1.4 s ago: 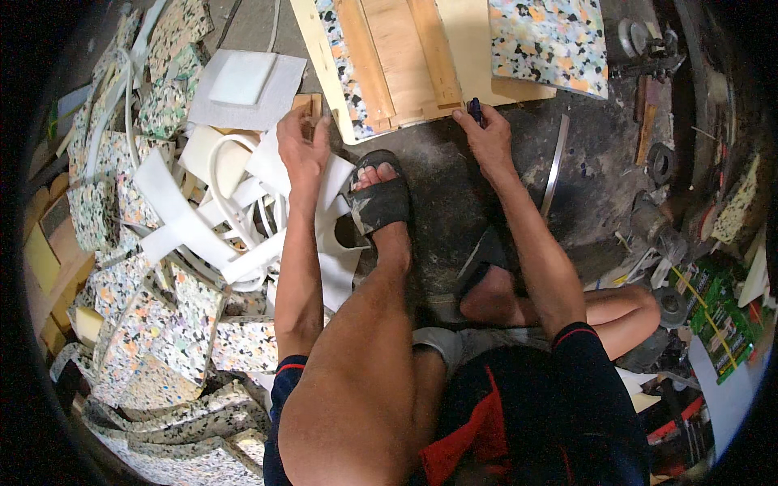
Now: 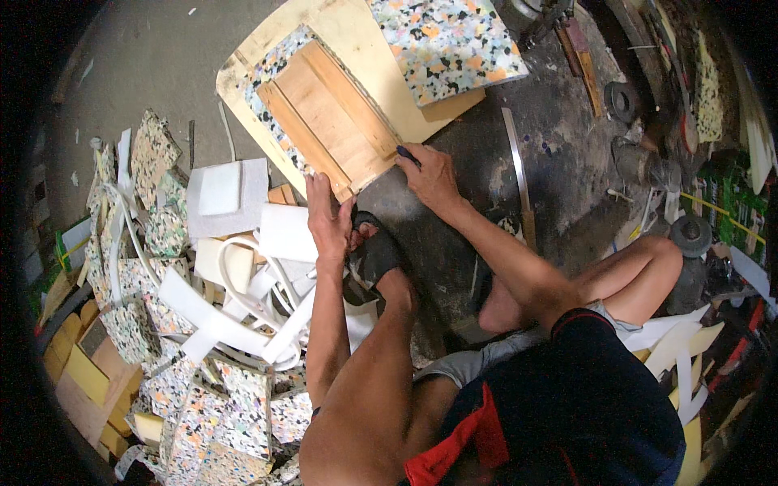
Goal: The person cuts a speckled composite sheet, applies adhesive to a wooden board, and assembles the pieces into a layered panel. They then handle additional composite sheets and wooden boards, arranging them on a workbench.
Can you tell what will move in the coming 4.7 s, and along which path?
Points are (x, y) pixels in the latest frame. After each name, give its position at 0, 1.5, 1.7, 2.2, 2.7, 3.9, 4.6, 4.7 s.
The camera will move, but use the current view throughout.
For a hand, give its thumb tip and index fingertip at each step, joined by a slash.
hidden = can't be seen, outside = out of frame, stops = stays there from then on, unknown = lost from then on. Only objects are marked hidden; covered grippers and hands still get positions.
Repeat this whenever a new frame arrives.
wooden panel with raised rails: (328, 119) (331, 116) (331, 116) (331, 116) (331, 116) (311, 99) (339, 118) (337, 116)
speckled foam sheet: (270, 80) (313, 127) stops
blue and silver pen: (408, 157) (388, 153) (400, 203) (378, 163) (356, 110) (325, 174) (274, 98) (273, 94)
blue pen cap: (402, 152) (376, 148) (380, 160) (390, 193) hidden hidden hidden hidden
left hand: (349, 199)/(322, 174) (368, 200)/(330, 174) (404, 219)/(383, 195) (394, 196)/(403, 206) (375, 184)/(403, 207) (421, 172)/(402, 153) (420, 187)/(402, 158) (419, 186)/(401, 157)
right hand: (400, 159)/(402, 149) (402, 164)/(394, 150) (410, 205)/(396, 196) (366, 164)/(372, 165) (341, 94)/(349, 101) (324, 180)/(326, 178) (275, 108)/(280, 104) (271, 103)/(275, 99)

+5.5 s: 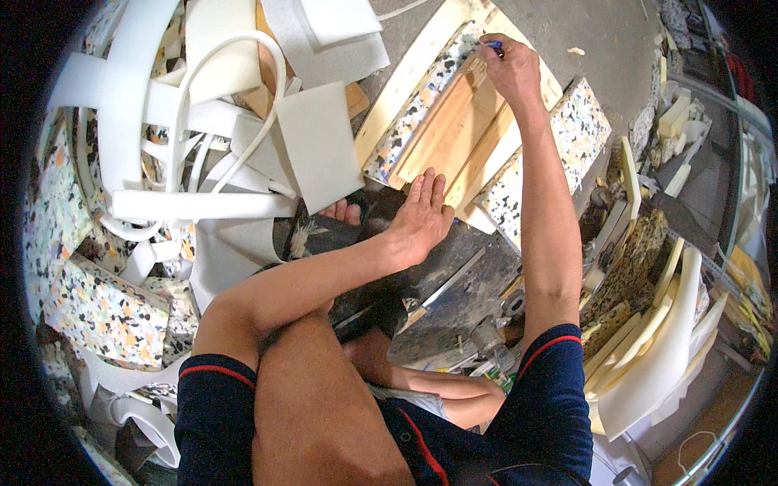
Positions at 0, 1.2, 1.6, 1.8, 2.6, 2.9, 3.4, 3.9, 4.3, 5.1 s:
blue and silver pen: (491, 46) (505, 47) (508, 74) (498, 75) (502, 73) (527, 95) (527, 108) (537, 119) (540, 104) (506, 66)
blue pen cap: hidden (457, 208) (466, 164) (463, 165) (463, 167) (461, 169) (455, 169) (455, 169) (461, 167) (469, 166)
left hand: (424, 227)/(436, 204) (445, 218)/(444, 195) (462, 176)/(453, 150) (463, 179)/(451, 154) (462, 177)/(451, 155) (458, 178)/(448, 157) (454, 179)/(444, 159) (454, 179)/(444, 157) (459, 175)/(449, 155) (466, 173)/(454, 157)
right hand: (482, 47)/(483, 40) (508, 48)/(505, 48) (511, 77)/(506, 71) (502, 80)/(497, 72) (505, 78)/(501, 71) (529, 96)/(525, 90) (530, 111)/(527, 106) (539, 120)/(535, 118) (537, 104)/(536, 102) (507, 70)/(506, 63)

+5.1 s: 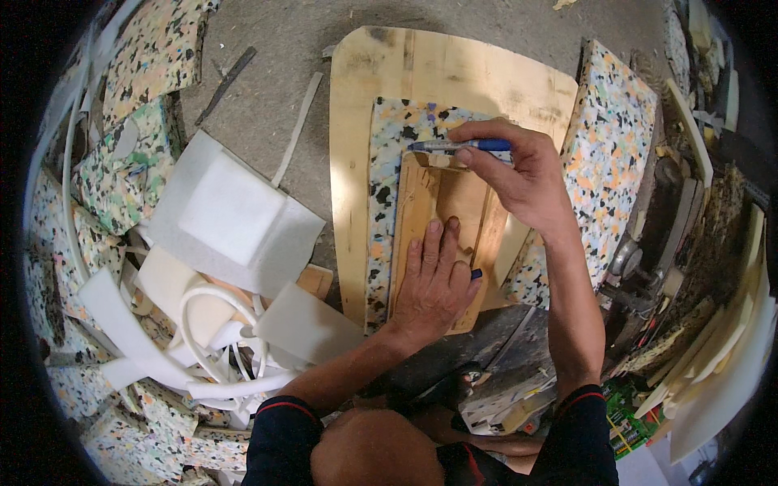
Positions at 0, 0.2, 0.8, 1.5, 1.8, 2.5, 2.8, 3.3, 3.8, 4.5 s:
wooden panel with raised rails: (447, 221) (448, 221) (448, 222) (442, 222) (442, 226) (440, 247) stops
blue and silver pen: (459, 146) (478, 150) (474, 146) (540, 163) (553, 188) (493, 272) (497, 306) (495, 302) (484, 312) (549, 336)
blue pen cap: (475, 275) (475, 273) (474, 272) (467, 272) (462, 271) (443, 376) (458, 397) (460, 388) (460, 387) hidden
bunch of white foam scraps: (280, 340) (280, 340) (280, 340) (280, 340) (280, 340) (280, 340) (280, 340) (280, 340) (280, 340) (303, 328)
left hand: (474, 283)/(453, 274) (475, 283)/(453, 272) (473, 284)/(450, 272) (468, 282)/(447, 267) (461, 276)/(452, 259) (435, 381)/(442, 373) (449, 399)/(463, 391) (449, 393)/(461, 384) (453, 393)/(456, 380) (297, 281)/(261, 259)
right hand: (463, 155)/(458, 137) (485, 158)/(478, 145) (488, 152)/(481, 142) (554, 174)/(550, 163) (583, 217)/(582, 202) (526, 401)/(522, 391) (532, 416)/(532, 406) (527, 398)/(525, 387) (501, 391)/(496, 385) (511, 327)/(523, 315)

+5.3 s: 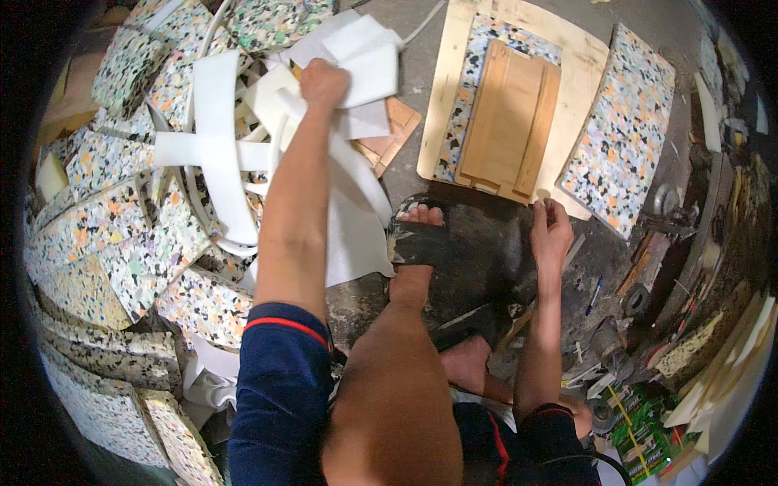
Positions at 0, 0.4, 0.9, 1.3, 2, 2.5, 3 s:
wooden panel with raised rails: (508, 122) (508, 122) (511, 122) (630, 141) (633, 153) stops
speckled foam sheet: (468, 91) (468, 91) (468, 91) (499, 111) (449, 116) (450, 106) (446, 105)
long knife with wooden handle: (566, 261) (566, 261) (566, 261) (566, 261) (550, 280) (554, 298) (547, 206)
bunch of white foam scraps: (340, 103) (309, 273) (339, 238) stops
left hand: (334, 72)/(324, 72) (293, 266)/(294, 262) (423, 143)/(408, 130) (461, 131)/(441, 115) (436, 59)/(430, 51) (473, 95)/(473, 69) (495, 102)/(498, 74)
right hand: (539, 205)/(546, 203) (521, 167)/(550, 160) (528, 159)/(545, 163) (632, 176)/(642, 187) (508, 324)/(521, 322) (519, 338)/(524, 332) (519, 275)/(541, 254)

